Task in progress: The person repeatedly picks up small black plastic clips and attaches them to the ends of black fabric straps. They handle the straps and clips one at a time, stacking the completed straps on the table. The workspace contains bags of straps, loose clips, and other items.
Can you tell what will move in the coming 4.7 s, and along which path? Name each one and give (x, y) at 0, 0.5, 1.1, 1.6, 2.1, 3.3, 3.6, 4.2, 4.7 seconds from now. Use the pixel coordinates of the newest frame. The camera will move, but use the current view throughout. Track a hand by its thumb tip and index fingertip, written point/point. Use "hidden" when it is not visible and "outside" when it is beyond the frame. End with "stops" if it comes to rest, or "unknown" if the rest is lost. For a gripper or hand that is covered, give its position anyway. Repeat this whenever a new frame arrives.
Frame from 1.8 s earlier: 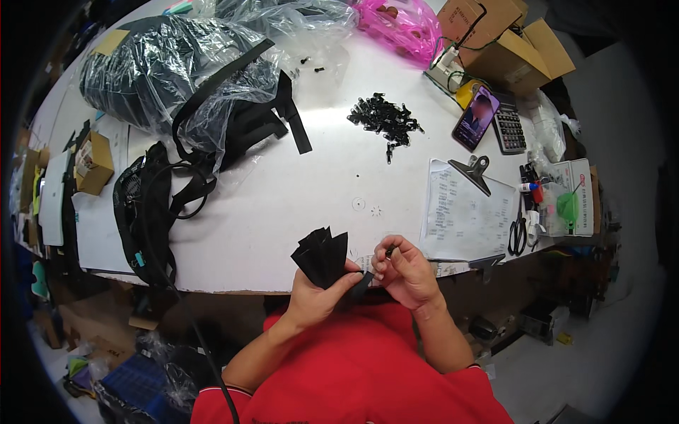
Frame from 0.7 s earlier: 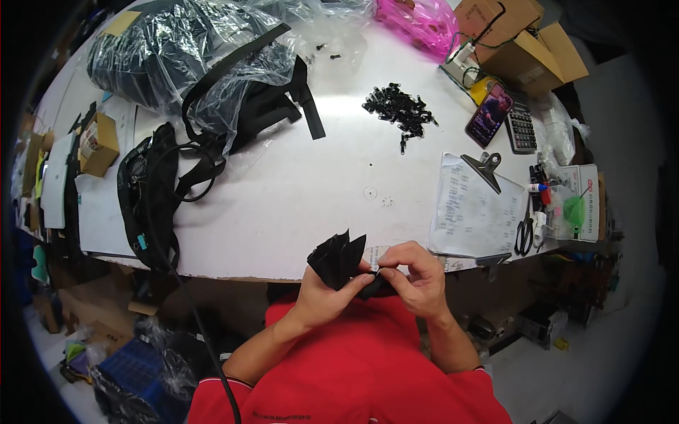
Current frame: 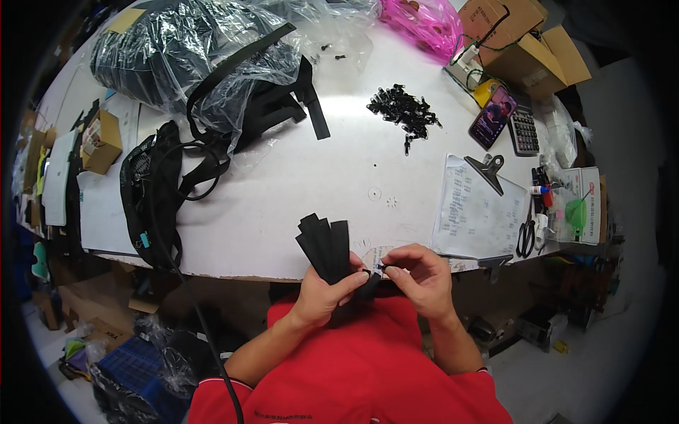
bundle of black fabric straps: (328, 252) (337, 260) (330, 258) (331, 249) (334, 257) (335, 257) (328, 261) (338, 266) (334, 267)
small black clip: (383, 267) (386, 273) (408, 250) (395, 255) (383, 269) (378, 272) (373, 270) (374, 276) (371, 276)
left hand: (363, 276)/(359, 265) (377, 283)/(371, 268) (371, 277)/(364, 267) (371, 272)/(365, 261) (373, 274)/(368, 266) (369, 274)/(366, 261) (363, 272)/(367, 258) stops
right hand: (391, 271)/(389, 258) (394, 272)/(391, 259) (412, 251)/(417, 236) (393, 263)/(396, 243) (389, 275)/(391, 251) (389, 271)/(387, 261) (379, 274)/(379, 265) (377, 280)/(375, 278) (369, 276)/(374, 275)

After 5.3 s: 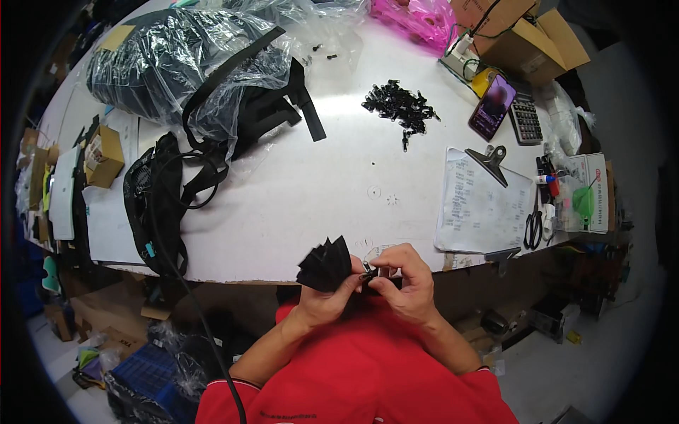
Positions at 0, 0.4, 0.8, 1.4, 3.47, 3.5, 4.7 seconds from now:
bundle of black fabric straps: (326, 267) (331, 242) (343, 257) (342, 268) (345, 260) (346, 261) (309, 262)
black fabric strap: (370, 282) (377, 271) (443, 215) stops
black fabric strap: hidden hidden (373, 252) (380, 271) hidden hidden (350, 277)
left hand: (361, 274)/(363, 270) (346, 251)/(360, 246) (367, 273)/(374, 259) (358, 265)/(364, 257) (359, 270)/(359, 255) (359, 270)/(359, 255) (344, 263)/(344, 253)
right hand: (372, 275)/(377, 267) (378, 279)/(383, 273) (391, 245)/(392, 218) (382, 267)/(378, 244) (371, 269)/(373, 260) (371, 268)/(372, 261) (358, 268)/(359, 262)

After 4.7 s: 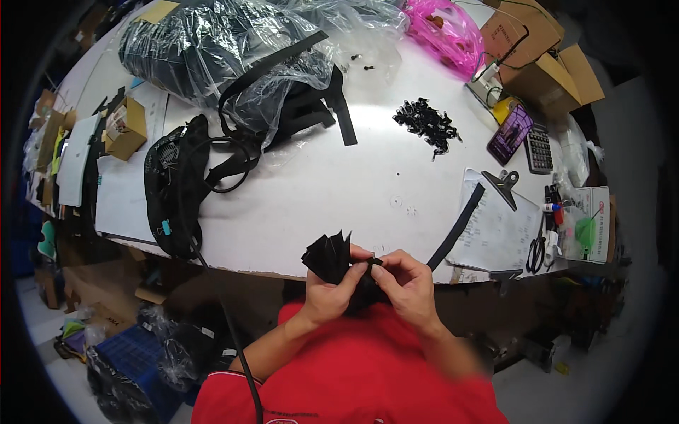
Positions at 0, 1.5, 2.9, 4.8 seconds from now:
bundle of black fabric straps: (328, 260) (335, 263) (356, 253) (332, 262)
black fabric strap: (367, 278) (376, 274) (458, 232) (458, 232)
black fabric strap: hidden hidden (381, 252) (352, 272)
left hand: (362, 265)/(363, 254) (366, 267)/(370, 254) (378, 265)/(386, 253) (342, 265)/(348, 251)
right hand: (374, 271)/(375, 265) (373, 268)/(378, 268) (424, 246)/(430, 226) (443, 169)/(440, 164)

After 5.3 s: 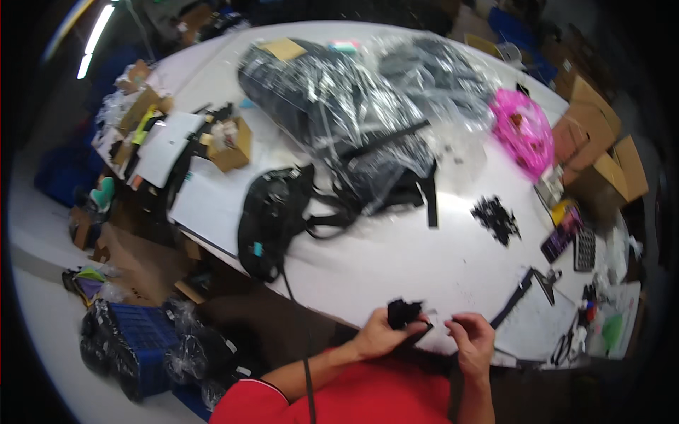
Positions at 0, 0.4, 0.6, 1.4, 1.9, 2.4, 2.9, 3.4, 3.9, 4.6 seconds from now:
bundle of black fabric straps: (403, 314) (401, 326) (401, 328) (400, 324) (397, 318) (398, 317) (402, 334) (399, 336) (416, 312) (411, 320)
black fabric strap: (421, 333) (425, 348) (425, 349) (423, 344) (423, 341) (421, 342) (423, 341) (426, 342) (473, 333) (500, 319)
small black clip: (450, 323) (435, 336) (436, 337) (430, 335) (427, 334) (424, 333) (427, 337) (429, 340) hidden hidden
left hand: (421, 328)/(421, 318) (425, 337)/(426, 323) (426, 341)/(426, 325) (423, 333)/(427, 327) (419, 332)/(425, 323) (418, 331)/(427, 324) (414, 332)/(423, 327) (419, 335)/(421, 333) (423, 316)/(436, 317) (433, 332)/(437, 318)
right hand: (451, 324)/(453, 318) (436, 340)/(443, 331) (435, 342)/(442, 332) (430, 341)/(428, 338) (431, 337)/(428, 335) (426, 339)/(426, 337) (421, 340)/(422, 340) (429, 342)/(433, 336) (474, 330)/(478, 324) (448, 330)/(452, 317)

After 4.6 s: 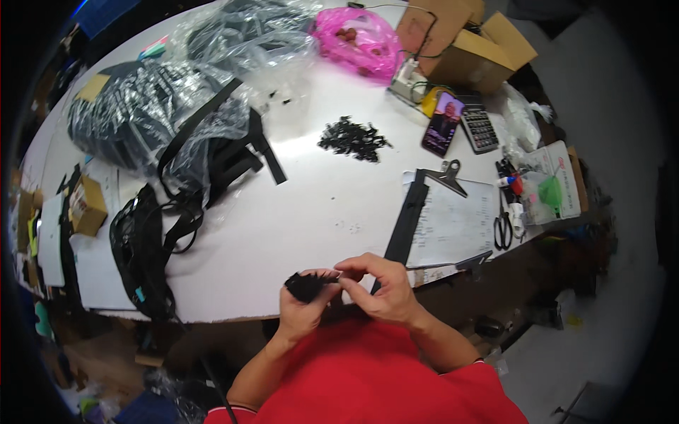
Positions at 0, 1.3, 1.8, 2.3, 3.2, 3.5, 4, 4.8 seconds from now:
bundle of black fabric straps: (306, 286) (312, 308) (294, 300) (298, 304) (290, 300) (295, 295) stops
black fabric strap: hidden hidden (319, 300) (319, 304) (326, 304) (334, 304) stops
small black clip: hidden hidden hidden (358, 160) (370, 236) (351, 275) (345, 286) (358, 268)
left hand: (336, 288)/(332, 271) (328, 299)/(330, 287) (313, 288)/(309, 292) (317, 293)/(312, 292) (320, 296)/(321, 291) (329, 296)/(325, 289) stops
right hand: (346, 281)/(342, 265) (343, 295)/(340, 287) (367, 173)/(366, 167) (362, 165)/(362, 158) (379, 234)/(367, 229) (354, 278)/(348, 268) (352, 287)/(345, 278) (360, 268)/(359, 260)

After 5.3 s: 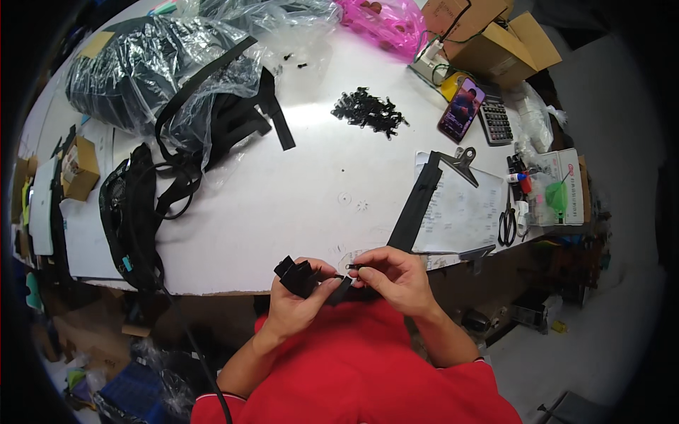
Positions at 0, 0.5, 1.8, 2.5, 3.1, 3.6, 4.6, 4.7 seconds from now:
bundle of black fabric straps: (297, 277) (304, 283) (301, 279) (307, 285) (302, 265) (321, 269) (303, 274) (298, 276)
black fabric strap: (339, 290) (340, 294) (337, 289) (339, 284) (336, 288) (399, 249) stops
small black clip: (353, 267) (350, 278) (342, 276) hidden hidden hidden hidden hidden
small black clip: hidden hidden hidden hidden hidden hidden (387, 134) (372, 156)
left hand: (335, 282)/(330, 272) (337, 282)/(334, 271) (332, 275)/(340, 267) (331, 276)/(335, 267) (330, 271)/(329, 272) (340, 273)/(353, 263) (326, 266)/(325, 268) (324, 269)/(325, 268)
right hand: (363, 270)/(356, 262) (353, 282)/(354, 271) (346, 282)/(344, 281) (340, 280)/(345, 279) (331, 303)/(337, 294) (374, 248)/(373, 227) (387, 137)/(394, 134) (381, 158)/(382, 153)

